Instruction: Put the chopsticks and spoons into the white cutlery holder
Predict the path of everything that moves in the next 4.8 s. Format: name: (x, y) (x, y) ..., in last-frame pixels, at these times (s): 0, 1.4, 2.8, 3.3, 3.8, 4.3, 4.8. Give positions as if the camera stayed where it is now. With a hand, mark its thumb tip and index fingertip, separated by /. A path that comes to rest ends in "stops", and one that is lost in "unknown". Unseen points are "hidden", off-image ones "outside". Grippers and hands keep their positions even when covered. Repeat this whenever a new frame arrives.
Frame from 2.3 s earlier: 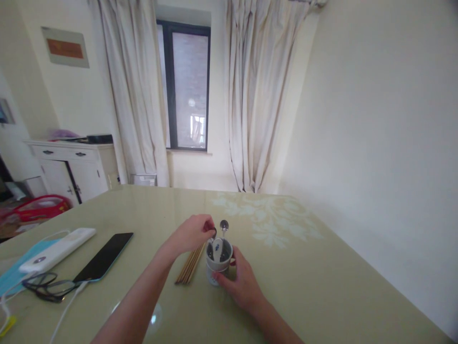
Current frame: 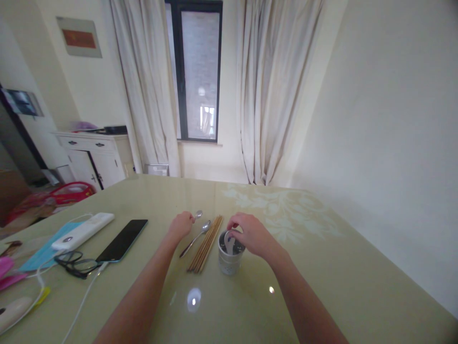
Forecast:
white cutlery holder: (230, 254) (230, 254) (231, 251) (249, 266) stops
white ceramic spoon: (230, 244) (214, 215) (213, 228) (230, 234) (225, 240) stops
slim metal spoon: (196, 216) (191, 245) stops
left hand: (192, 220)/(193, 223) (219, 214)/(216, 218) (220, 240)/(214, 223) (236, 248)/(233, 234) (226, 237)/(228, 233) (220, 233)/(221, 231) (239, 243)/(236, 244)
right hand: (231, 232)/(227, 233) (235, 218)/(233, 212) (226, 264)/(252, 224) (250, 287)/(245, 250) (251, 288)/(245, 251) (249, 291)/(244, 252) (251, 298)/(243, 257)

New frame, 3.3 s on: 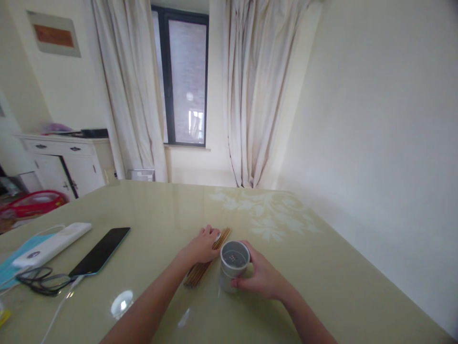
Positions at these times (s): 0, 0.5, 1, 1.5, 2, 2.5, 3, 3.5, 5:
white ceramic spoon: (217, 237) (212, 243) (208, 241) (209, 238) (211, 235) stops
wooden chopstick: hidden hidden hidden hidden (219, 250) (250, 211) (240, 236) (233, 237) (233, 237)
wooden chopstick: hidden hidden hidden hidden hidden hidden hidden (217, 250) (250, 224)
left hand: (223, 250)/(220, 236) (213, 240)/(215, 236) (207, 237)/(209, 234) (226, 245)/(223, 246) (225, 246)/(218, 250) (231, 216)/(229, 226) (221, 251)/(217, 252) (219, 259)/(214, 258) (221, 238)/(218, 244)
right hand: (235, 286)/(231, 250) (236, 286)/(231, 252) (233, 290)/(230, 253) (235, 296)/(228, 258) (245, 269)/(242, 234) (251, 197)/(247, 207) (234, 226)/(237, 227) (239, 221)/(236, 224) (248, 207)/(251, 214)

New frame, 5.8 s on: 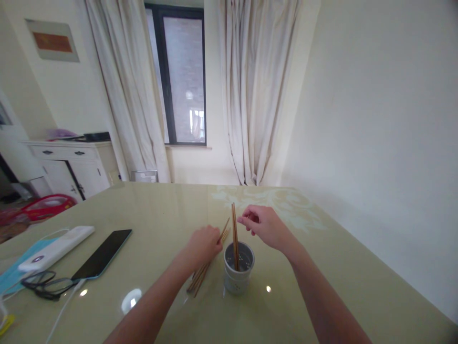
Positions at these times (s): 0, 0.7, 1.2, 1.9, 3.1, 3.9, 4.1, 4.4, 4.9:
white cutlery holder: (238, 269) (238, 269) (238, 269) (238, 269) (240, 247) (238, 240) (238, 240) (237, 240) (239, 246)
wooden chopstick: (216, 246) (255, 223) (243, 235) hidden hidden hidden hidden hidden hidden
wooden chopstick: hidden hidden (214, 251) (246, 210) hidden hidden hidden hidden hidden
wooden chopstick: hidden hidden hidden hidden hidden hidden hidden (212, 242) (216, 229)
left hand: (218, 240)/(216, 243) (221, 236)/(219, 238) (218, 250)/(216, 252) (241, 216)/(236, 216) (212, 246)/(211, 240) (213, 242)/(211, 241) (213, 242)/(211, 239) (212, 239)/(210, 239) (219, 219)/(217, 225)
right hand: (238, 218)/(244, 225) (256, 199)/(259, 209) (241, 222)/(240, 229) (244, 201)/(239, 199) (251, 234)/(249, 236) (246, 222)/(245, 230) (246, 222)/(245, 228) (248, 226)/(245, 229) (248, 203)/(248, 206)

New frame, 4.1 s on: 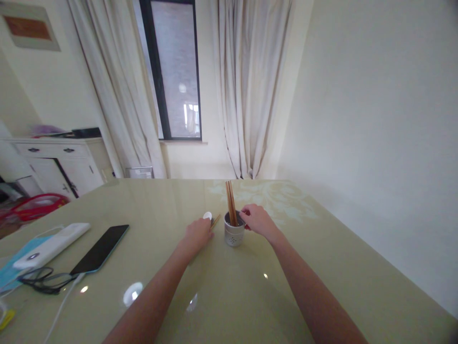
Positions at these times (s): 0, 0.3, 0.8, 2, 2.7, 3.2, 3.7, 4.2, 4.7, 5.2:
white cutlery holder: (234, 230) (233, 230) (234, 234) (234, 234) (234, 234) (234, 234) (234, 234) (235, 243) stops
wooden chopstick: hidden (209, 233) (213, 220) (241, 208) (238, 209) (238, 209) (238, 209) (238, 209) hidden hidden
wooden chopstick: hidden hidden (195, 245) (195, 245) (196, 243) (209, 221) (238, 200) (247, 202) (242, 208) (241, 209)
left hand: (210, 234)/(209, 231) (209, 231)/(207, 231) (216, 212)/(214, 218) (219, 214)/(216, 223) (204, 232)/(205, 232) (212, 215)/(209, 219) (236, 212)/(235, 217) (235, 242)/(233, 242) (202, 228)/(203, 227) (195, 224)/(202, 223)
right hand: (241, 214)/(241, 220) (243, 217)/(241, 220) (243, 195)/(243, 198) (237, 207)/(238, 203) (239, 203)/(234, 207) (240, 199)/(236, 200) (238, 185)/(239, 194) (244, 196)/(243, 201) (238, 208)/(242, 215) (240, 203)/(245, 213)

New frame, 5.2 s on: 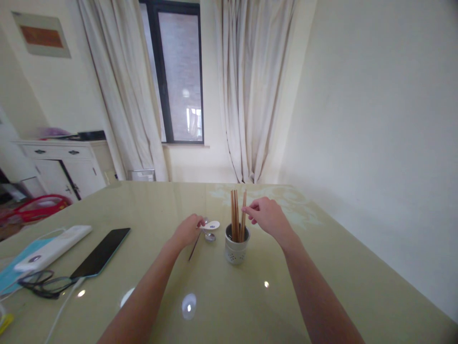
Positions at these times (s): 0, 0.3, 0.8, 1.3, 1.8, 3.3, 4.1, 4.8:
white ceramic spoon: (210, 226) (209, 226) (222, 197) (251, 215) (243, 236) (291, 227) stops
large metal spoon: (208, 236) (208, 236) (208, 236) (212, 232) (211, 227) (282, 212) stops
slim metal spoon: (196, 244) (196, 244) (196, 244) (196, 244) (196, 244) (195, 235) (250, 207) (240, 216)
left hand: (197, 228)/(203, 227) (197, 228)/(199, 227) (210, 203)/(211, 204) (210, 224)/(212, 224) (205, 225)/(207, 227) (196, 230)/(196, 234) (229, 212)/(226, 216) (234, 224)/(233, 225)
right hand: (243, 207)/(248, 218) (241, 207)/(246, 217) (234, 195)/(235, 203) (249, 202)/(253, 207) (240, 227)/(238, 233) (240, 212)/(244, 218) (256, 188)/(251, 193) (241, 212)/(242, 212)

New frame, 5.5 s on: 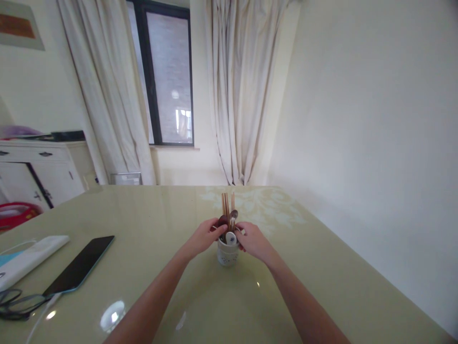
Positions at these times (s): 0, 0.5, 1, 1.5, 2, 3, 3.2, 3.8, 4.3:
white cutlery holder: (228, 251) (253, 240) (273, 235) (273, 234) (273, 234) (273, 234) (273, 234) (250, 237) (207, 238)
left hand: (229, 226)/(229, 229) (213, 225)/(217, 241) (216, 226)/(214, 243) (216, 230)/(211, 240) (220, 234)/(208, 244) (215, 240)/(207, 245) (215, 240)/(207, 246) (221, 230)/(216, 234) (212, 210)/(209, 207)
right hand: (236, 231)/(232, 236) (261, 225)/(253, 225) (281, 220)/(278, 218) (282, 218)/(281, 217) (247, 229)/(249, 238) (275, 224)/(280, 219) (285, 220)/(298, 211) (254, 221)/(256, 218) (205, 225)/(213, 215)

